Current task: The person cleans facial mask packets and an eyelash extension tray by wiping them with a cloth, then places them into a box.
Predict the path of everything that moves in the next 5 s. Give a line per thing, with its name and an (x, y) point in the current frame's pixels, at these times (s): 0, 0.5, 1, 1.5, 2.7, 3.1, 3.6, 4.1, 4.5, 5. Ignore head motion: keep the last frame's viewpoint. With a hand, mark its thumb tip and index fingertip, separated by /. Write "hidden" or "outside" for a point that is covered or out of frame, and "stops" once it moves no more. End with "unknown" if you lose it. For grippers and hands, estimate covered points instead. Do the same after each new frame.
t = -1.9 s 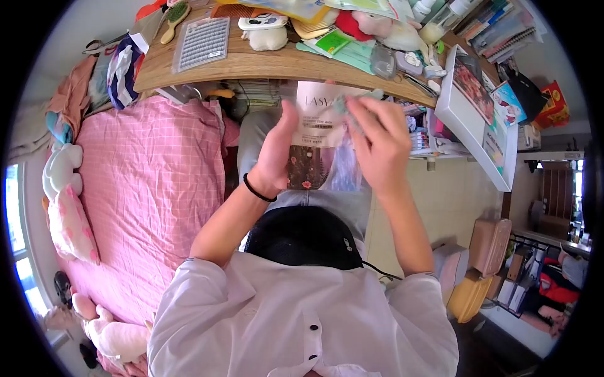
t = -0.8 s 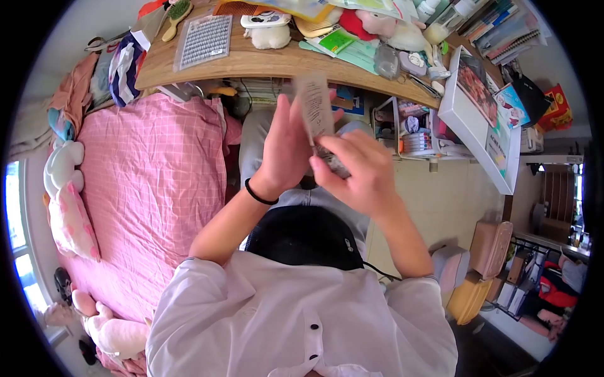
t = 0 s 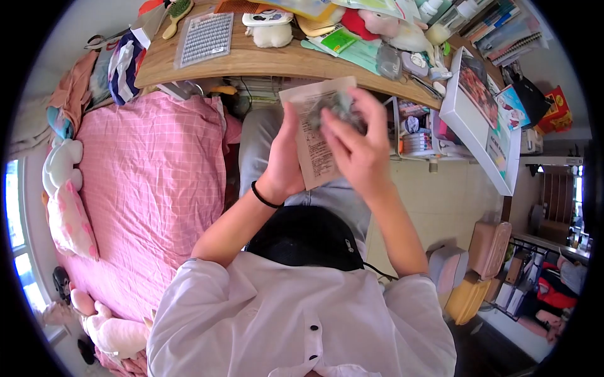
pale pink facial mask packet: (321, 132) (335, 141) (335, 143) (332, 170) (337, 137) (324, 121) (326, 123) (313, 113) (311, 110) (323, 124)
grey wiping cloth: (338, 113) (316, 106) (305, 120) (310, 135) (314, 124) (293, 159) (296, 156) (325, 137) (349, 119) (339, 112)
left hand: (283, 101)/(335, 97) (286, 101)/(336, 106) (301, 99)/(347, 98) (298, 95)/(346, 91) (289, 107)/(342, 110) (277, 92)/(328, 93) (283, 100)/(328, 101) (262, 102)/(312, 89) (261, 102)/(310, 87) (304, 110)/(332, 102)
right hand: (326, 130)/(330, 109) (317, 128)/(317, 105) (308, 142)/(305, 122) (310, 148)/(307, 126) (322, 138)/(318, 120) (312, 176)/(301, 161) (313, 173)/(303, 156) (328, 157)/(325, 140) (354, 134)/(355, 117) (350, 125)/(348, 107)

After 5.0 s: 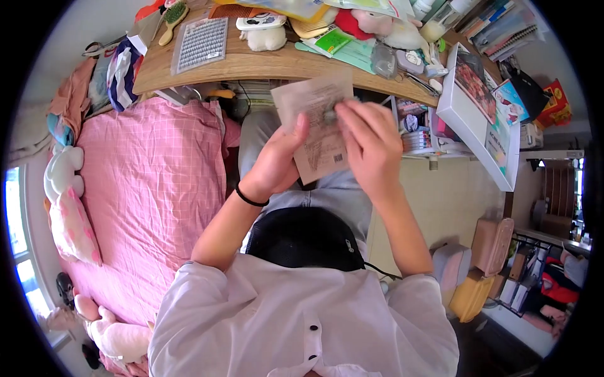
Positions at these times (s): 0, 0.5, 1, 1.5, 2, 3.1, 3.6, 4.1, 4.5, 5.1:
pale pink facial mask packet: (318, 125) (328, 131) (325, 148) (325, 139) (324, 143) (544, 123) (507, 143) (505, 147) (500, 141) (500, 141)
grey wiping cloth: (334, 113) (311, 138) (320, 125) (305, 151) (332, 141) hidden hidden (492, 142) (493, 142) (495, 134)
left hand: (298, 112)/(327, 103) (287, 107)/(335, 111) (294, 105)/(337, 109) (293, 101)/(333, 95) (285, 100)/(327, 91) (429, 136)/(429, 151) (417, 134)/(414, 150) (411, 134)/(410, 149) (409, 129)/(408, 144) (352, 72)/(360, 51)
right hand: (345, 125)/(343, 107) (325, 154)/(315, 137) (326, 139)/(321, 123) (315, 169)/(304, 153) (345, 155)/(338, 139) (534, 129)/(532, 117) (514, 135)/(523, 134) (492, 134)/(495, 124) (495, 135)/(498, 127) (505, 112)/(506, 103)

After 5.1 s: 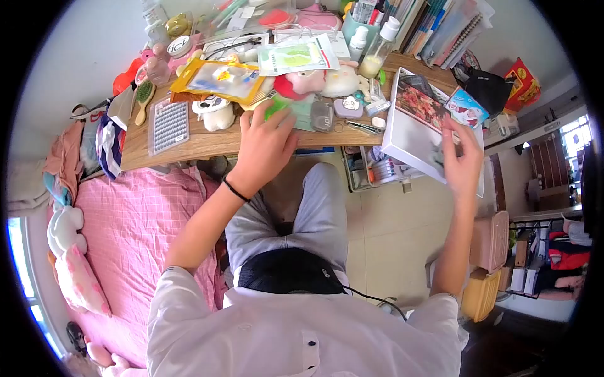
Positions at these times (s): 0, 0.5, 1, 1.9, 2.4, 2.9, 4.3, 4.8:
grey wiping cloth: (441, 156) (321, 172) (322, 166) (323, 158) (321, 157) (323, 150) (335, 113) (298, 212)
white and green facial mask packet: hidden hidden hidden hidden (307, 80) (292, 70) (249, 159) (261, 152)
mint green facial mask packet: (298, 113) (301, 110) (298, 114) (302, 98) hidden hidden (311, 61) (311, 61)
left hand: (292, 136)/(295, 116) (290, 130)/(301, 111) (287, 137)/(294, 124) (290, 108)/(290, 103) (287, 73)/(287, 66) (257, 47)/(259, 46) (228, 160)/(243, 144) (225, 172)/(222, 137)
right hand: (447, 131)/(448, 120) (314, 150)/(311, 132) (318, 143)/(319, 127) (324, 132)/(324, 104) (319, 133)/(317, 111) (318, 123)/(323, 100) (336, 77)/(346, 73) (278, 192)/(273, 171)

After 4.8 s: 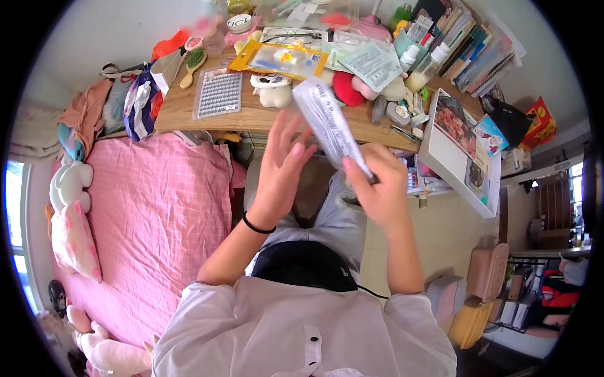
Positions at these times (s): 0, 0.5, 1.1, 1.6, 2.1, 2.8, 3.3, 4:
grey wiping cloth: (357, 191) (378, 176) (358, 157) (337, 155) (325, 152) (313, 176) (307, 183) (327, 166)
white and green facial mask packet: (332, 130) (333, 163) (333, 190) (333, 195) (332, 193) (330, 178) (329, 174) (325, 168)
left hand: (295, 141)/(286, 112) (313, 161)/(329, 145) (322, 157)/(347, 156) (310, 154)/(350, 162) (309, 150)/(347, 153) (299, 149)/(327, 135) (291, 147)/(321, 132) (284, 144)/(314, 124)
right hand: (341, 170)/(340, 150) (373, 162)/(382, 157) (345, 177)/(346, 160) (333, 173)/(334, 154) (333, 175)/(328, 152) (325, 186)/(319, 166) (319, 195)/(312, 177) (329, 180)/(326, 160)

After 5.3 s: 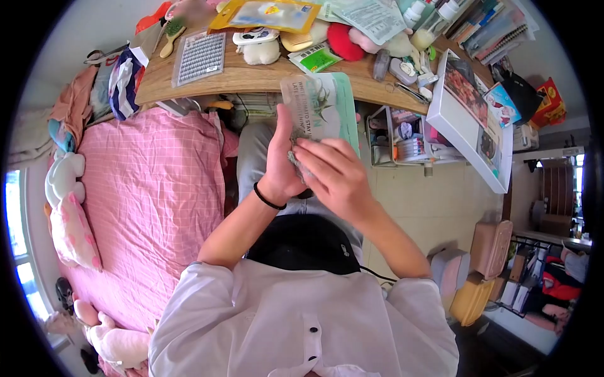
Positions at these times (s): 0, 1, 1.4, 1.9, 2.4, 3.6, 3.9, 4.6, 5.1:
grey wiping cloth: (296, 156) (291, 146) (320, 132) (315, 149) (298, 154) (308, 155) (370, 127) (320, 181) (328, 134)
white and green facial mask packet: (320, 123) (302, 107) (301, 112) (300, 117) (312, 129) (310, 132) (321, 149) (304, 140) (301, 149)
left hand: (278, 102)/(335, 99) (278, 99)/(314, 94) (275, 101)/(314, 99) (276, 104)/(316, 103) (279, 106)/(322, 108) (274, 109)/(327, 109) (276, 123)/(324, 124) (284, 123)/(316, 114) (264, 126)/(311, 119)
right hand: (307, 170)/(300, 148) (306, 164)/(295, 147) (331, 151)/(323, 135) (327, 165)/(317, 150) (316, 172)/(301, 158) (317, 176)/(305, 159) (367, 126)/(365, 107) (297, 188)/(305, 162) (316, 147)/(322, 131)

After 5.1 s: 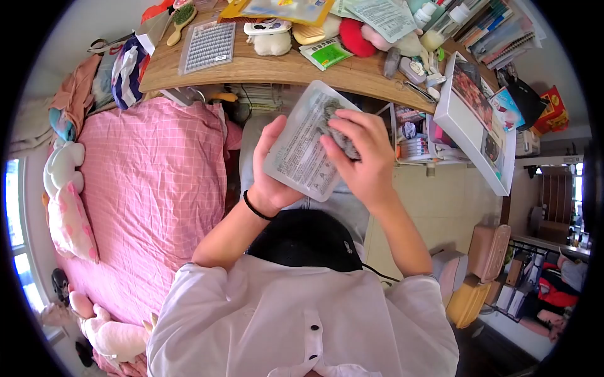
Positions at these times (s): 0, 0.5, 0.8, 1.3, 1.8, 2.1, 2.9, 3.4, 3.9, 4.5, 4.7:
grey wiping cloth: (340, 127) (344, 115) (317, 145) (357, 103) (321, 131) (326, 125) (306, 157) (352, 127) (297, 157) (310, 127) (345, 90)
white and green facial mask packet: (311, 141) (321, 131) (316, 123) (319, 130) (330, 128) (322, 129) (320, 128) (321, 130) (332, 127) (339, 136) (331, 139)
left hand: (274, 117)/(323, 112) (277, 117)/(324, 108) (276, 115)/(319, 103) (286, 117)/(326, 108) (292, 119)/(327, 115) (289, 116)/(328, 111) (284, 116)/(324, 109) (294, 127)/(330, 118) (295, 116)/(337, 113) (293, 120)/(330, 121) (305, 119)/(341, 117)
right hand: (327, 140)/(334, 124) (341, 140)/(336, 122) (322, 167)/(317, 147) (359, 118)/(360, 104) (324, 158)/(317, 141) (329, 144)/(325, 126) (316, 180)/(310, 163) (349, 137)/(352, 122) (305, 176)/(299, 162) (317, 151)/(314, 132) (341, 112)/(340, 95)

